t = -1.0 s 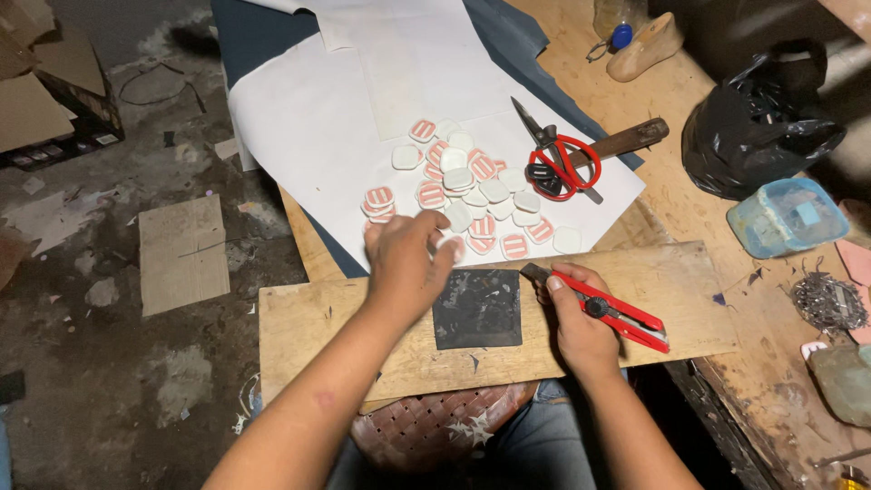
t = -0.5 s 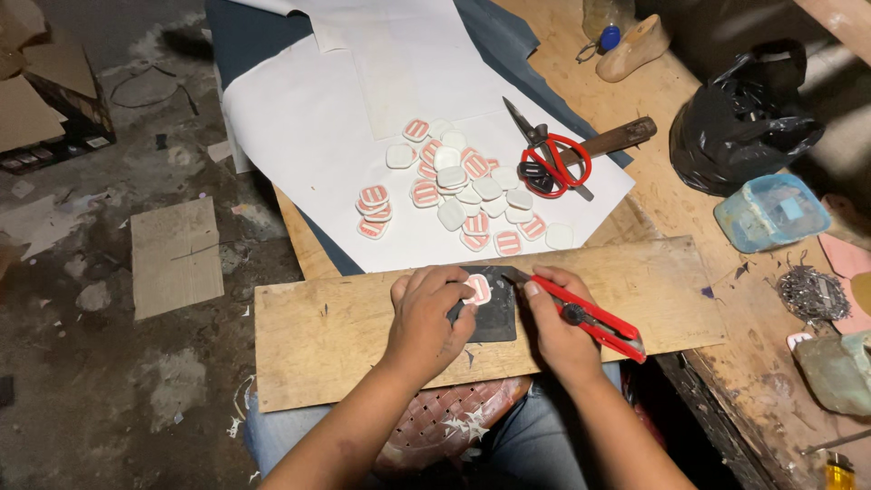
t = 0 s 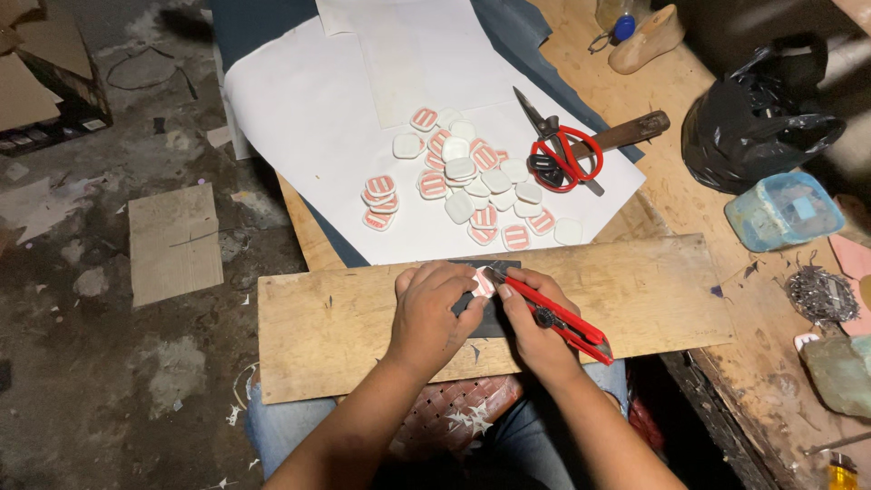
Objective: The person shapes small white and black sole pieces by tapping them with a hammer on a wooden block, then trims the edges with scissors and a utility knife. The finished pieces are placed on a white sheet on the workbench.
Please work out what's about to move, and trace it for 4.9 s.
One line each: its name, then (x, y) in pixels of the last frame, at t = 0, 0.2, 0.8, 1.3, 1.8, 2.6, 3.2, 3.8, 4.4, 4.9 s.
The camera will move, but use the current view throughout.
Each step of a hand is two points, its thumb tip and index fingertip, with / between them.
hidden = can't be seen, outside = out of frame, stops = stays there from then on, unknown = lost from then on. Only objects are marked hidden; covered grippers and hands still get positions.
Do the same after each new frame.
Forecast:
red utility knife: (551, 314) (540, 319) (541, 326) (523, 338) (539, 342) (576, 305) (575, 291) (578, 293) (573, 310) (551, 315)
small white piece with pink stripes: (482, 282) (483, 281) (483, 281) (484, 280) (490, 281) (484, 272) (432, 225) (383, 181) stops
small white piece with pink stripes: (407, 144) (407, 144) (407, 144) (407, 144) (407, 144) (407, 144) (409, 144) (490, 266) (484, 282) (483, 283)
left hand: (480, 303)/(475, 291) (480, 302)/(476, 290) (478, 303)/(473, 292) (477, 304)/(474, 289) (479, 300)/(480, 283) (463, 275)/(466, 266) (394, 157)/(401, 141) (479, 277)/(479, 265) (479, 306)/(474, 289) (481, 305)/(476, 286)
right hand: (504, 291)/(511, 271) (499, 291)/(503, 275) (499, 297)/(506, 278) (484, 299)/(492, 285) (497, 309)/(503, 292) (544, 269)/(553, 245) (544, 263)/(553, 235) (546, 259)/(554, 235) (527, 283)/(534, 262) (502, 293)/(504, 274)

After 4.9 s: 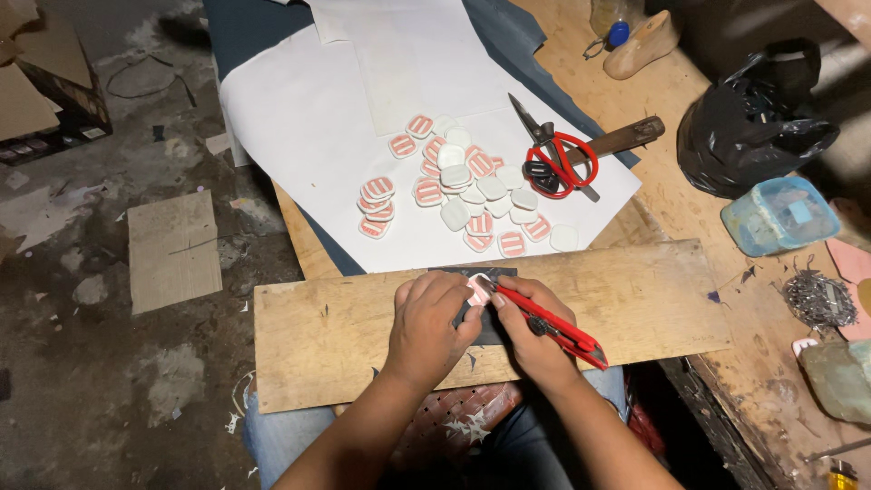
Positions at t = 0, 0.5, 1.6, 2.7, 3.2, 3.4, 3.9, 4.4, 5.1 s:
red utility knife: (547, 321) (542, 309) (526, 345) (540, 351) (577, 331) (583, 312) (577, 314) (575, 312) (542, 328)
small white piece with pink stripes: (479, 290) (478, 289) (481, 288) (489, 290) (489, 285) (423, 218) (403, 202) (383, 186) (383, 186)
small white piece with pink stripes: (427, 192) (427, 192) (427, 192) (427, 192) (427, 192) (427, 192) (432, 193) (475, 295) (469, 299)
left hand: (477, 312)/(472, 294) (480, 311)/(475, 299) (476, 313)/(473, 296) (476, 288)/(466, 277) (469, 282)/(464, 270) (413, 219)/(411, 211) (428, 198)/(433, 177) (475, 296)/(473, 282) (467, 320)/(462, 305)
right hand: (498, 300)/(500, 281) (496, 300)/(497, 292) (483, 310)/(492, 295) (498, 321)/(504, 305) (530, 301)/(536, 284) (536, 288)/(540, 272) (533, 291)/(535, 275) (532, 290)/(535, 276) (496, 310)/(503, 288)

